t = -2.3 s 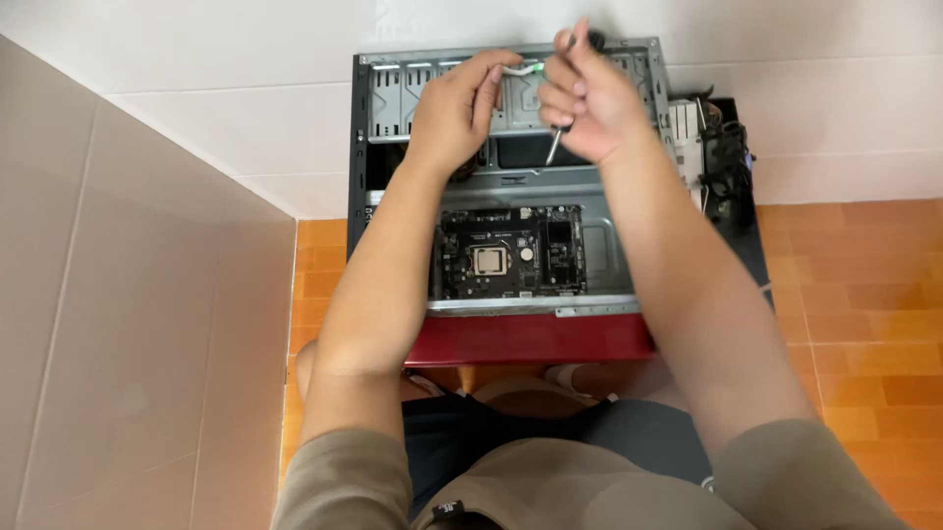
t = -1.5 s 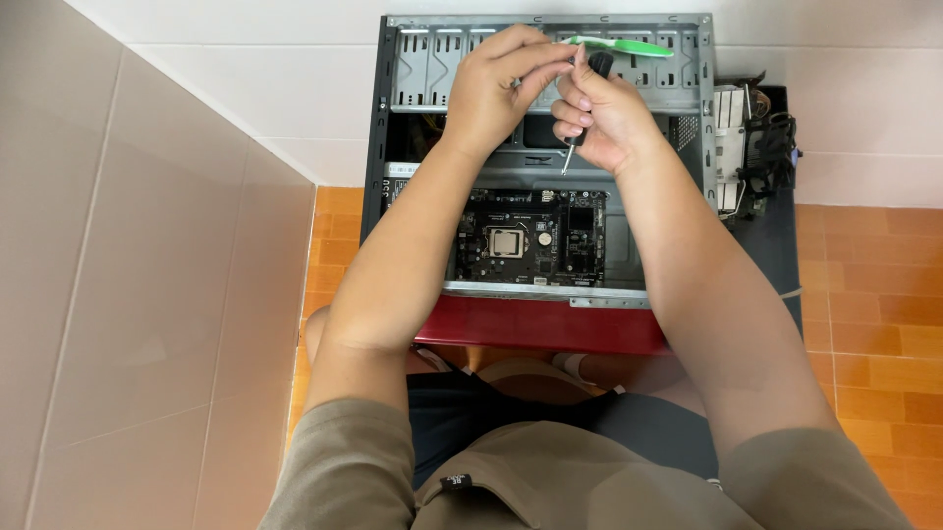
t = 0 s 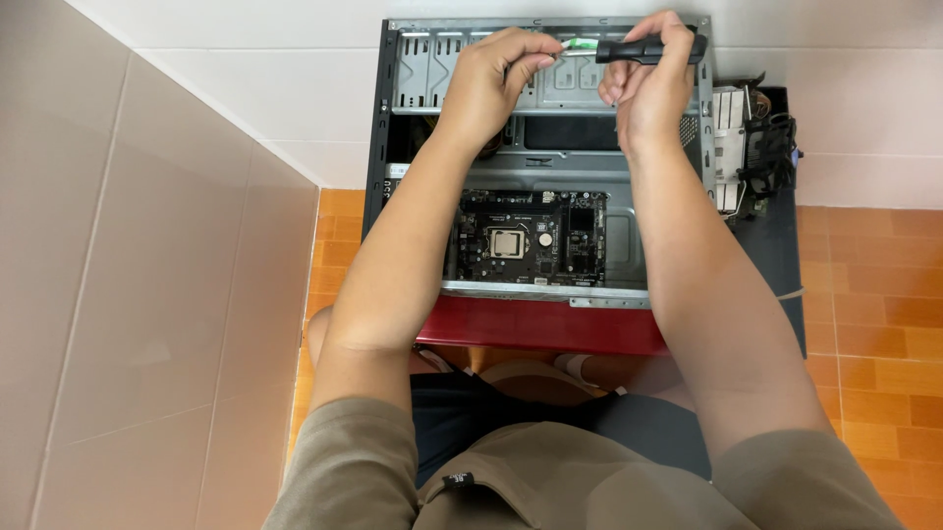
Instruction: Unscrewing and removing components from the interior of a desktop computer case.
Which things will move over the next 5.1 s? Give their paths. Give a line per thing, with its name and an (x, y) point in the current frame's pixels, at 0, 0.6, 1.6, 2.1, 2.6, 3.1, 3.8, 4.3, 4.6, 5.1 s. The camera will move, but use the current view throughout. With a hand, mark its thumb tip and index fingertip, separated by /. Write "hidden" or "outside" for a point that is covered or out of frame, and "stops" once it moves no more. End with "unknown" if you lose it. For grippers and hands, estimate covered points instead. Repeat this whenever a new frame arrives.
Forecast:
black-handled screwdriver: (634, 52) (623, 54) (501, 153) (484, 160) (486, 162) (483, 166) (481, 165) (475, 151) (465, 159) (462, 164)
left hand: (550, 59)/(558, 47) (550, 66)/(552, 51) (460, 182)/(478, 177) (456, 170)/(464, 183) (455, 178)/(460, 189) (455, 178)/(456, 187) (451, 169)/(458, 177) (478, 172)/(464, 143) (462, 164)/(462, 139) (455, 171)/(463, 149)
right hand: (677, 23)/(634, 36) (658, 27)/(630, 37) (498, 142)/(491, 163) (483, 169)/(474, 176) (485, 170)/(473, 178) (481, 175)/(474, 180) (471, 174)/(477, 185) (457, 171)/(491, 192) (481, 188)/(482, 170) (488, 162)/(483, 174)

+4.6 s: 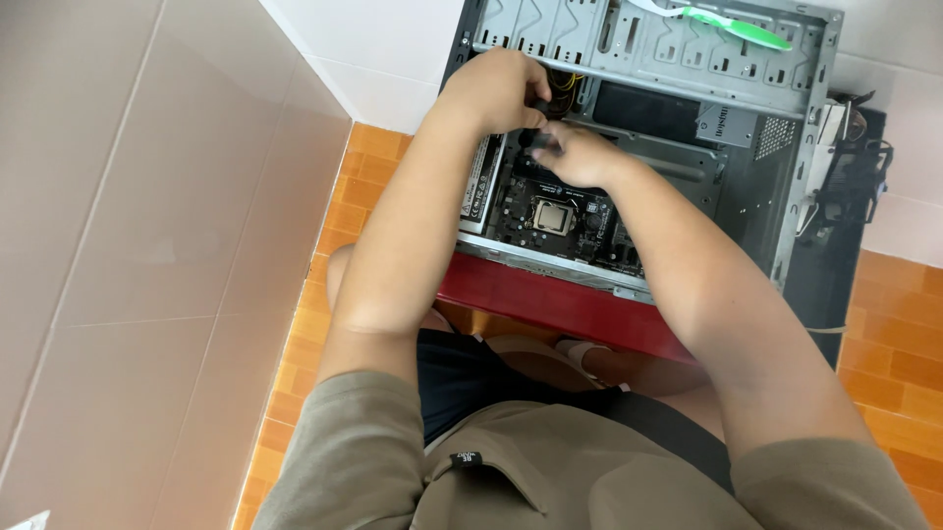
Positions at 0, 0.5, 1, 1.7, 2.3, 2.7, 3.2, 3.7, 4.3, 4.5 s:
left hand: (533, 127)/(539, 100) (523, 134)/(538, 111) (523, 149)/(543, 122) (531, 143)/(533, 122) (527, 129)/(560, 121) (532, 139)/(539, 124) (530, 118)/(549, 124) (520, 137)/(537, 118) (534, 138)/(522, 124) (520, 136)/(531, 125)
right hand: (540, 157)/(543, 137) (560, 131)/(545, 143) (548, 115)/(547, 138) (545, 115)/(550, 145) (552, 110)/(547, 136) (543, 103)/(548, 142) stops

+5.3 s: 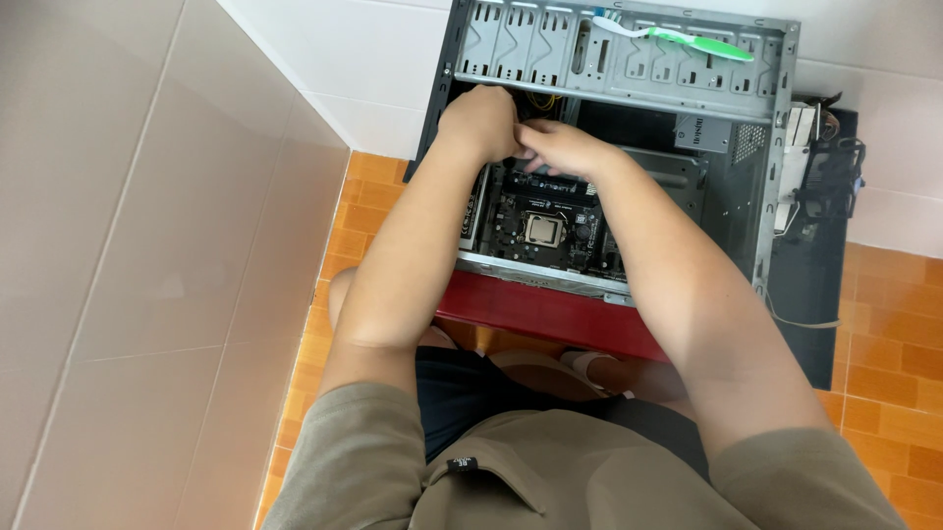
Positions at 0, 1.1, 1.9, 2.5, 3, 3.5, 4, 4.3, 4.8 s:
left hand: (512, 152)/(501, 143) (517, 153)/(513, 131) (507, 151)/(514, 131) (507, 153)/(516, 132) (503, 151)/(516, 130) (505, 154)/(518, 132) (509, 156)/(514, 136) (497, 155)/(513, 139) (493, 152)/(520, 139)

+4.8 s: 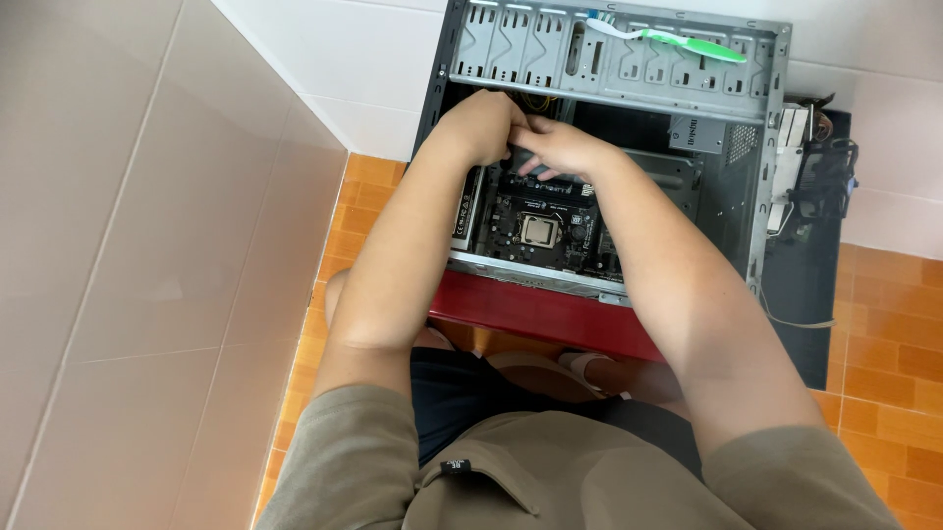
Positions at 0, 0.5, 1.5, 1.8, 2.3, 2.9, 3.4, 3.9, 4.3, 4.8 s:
left hand: (493, 153)/(520, 140) (497, 155)/(516, 141) (505, 161)/(509, 140) (503, 158)/(510, 145) (502, 161)/(495, 141) (500, 155)/(500, 146) (502, 144)/(491, 140) (502, 146)/(493, 142) (509, 140)/(495, 141) (512, 145)/(502, 142)
right hand: (510, 132)/(513, 125) (510, 133)/(507, 130) (515, 137)/(509, 128) (513, 133)/(508, 124) (512, 136)/(504, 126) (513, 137)/(503, 124) (511, 130)/(498, 143) (512, 128)/(500, 145) (518, 125)/(509, 143) (522, 120)/(508, 140)

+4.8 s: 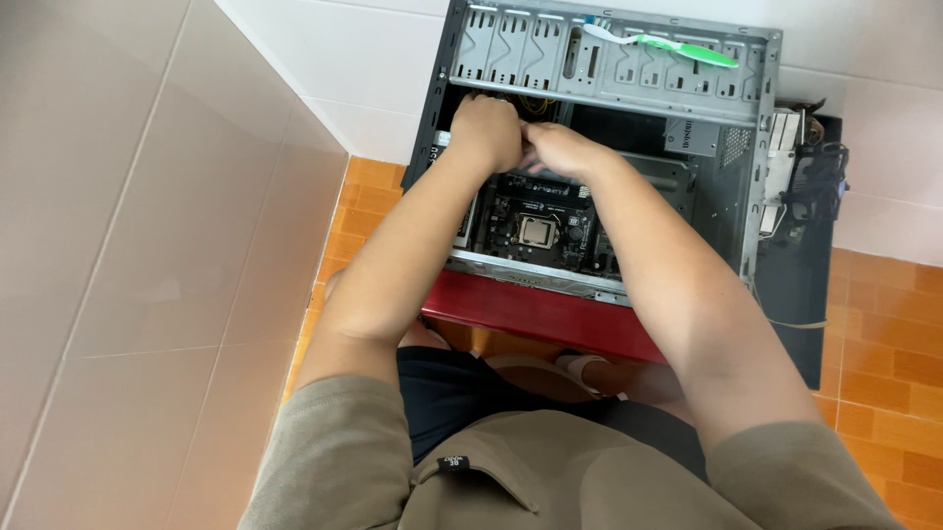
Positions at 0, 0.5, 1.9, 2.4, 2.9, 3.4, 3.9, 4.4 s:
left hand: (510, 147)/(501, 145) (510, 148)/(497, 143) (507, 151)/(494, 146) (515, 165)/(493, 153) (524, 40)/(508, 95) (514, 38)/(504, 76) (504, 30)/(506, 69) (501, 28)/(505, 64)
right hand: (520, 123)/(506, 142) (524, 125)/(511, 146) (521, 132)/(509, 144) (524, 134)/(512, 127) (511, 142)/(505, 134) (505, 149)/(512, 133) (509, 146)/(512, 122) (506, 146)/(506, 133)

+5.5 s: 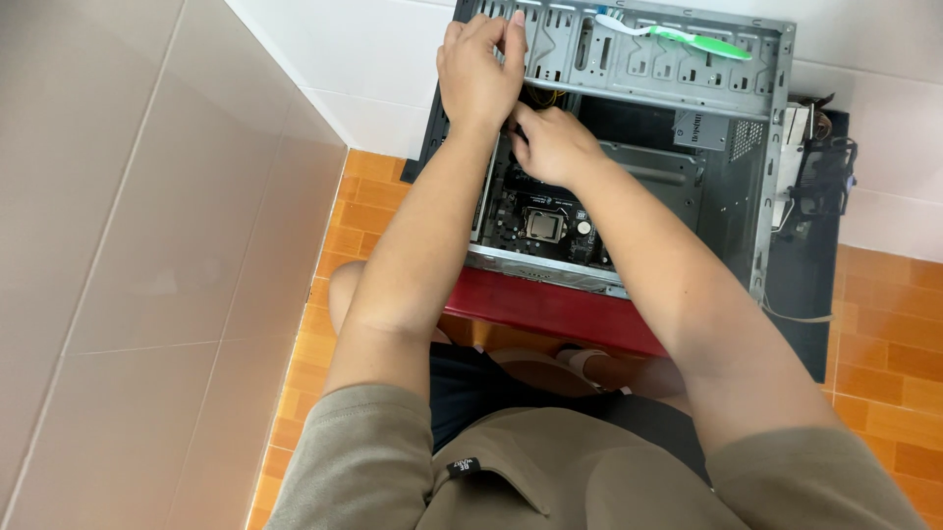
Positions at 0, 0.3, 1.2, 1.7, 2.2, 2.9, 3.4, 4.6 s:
black-handled screwdriver: (514, 128) (515, 128) (520, 125) (509, 140) (506, 141) (504, 145) (507, 139) (559, 126)
right hand: (524, 140)/(516, 121) (522, 141)/(516, 120) (523, 131)/(524, 115) (515, 151)/(509, 122) (514, 149)/(506, 124) (512, 152)/(514, 138) (518, 146)/(519, 133) (550, 140)/(549, 130)

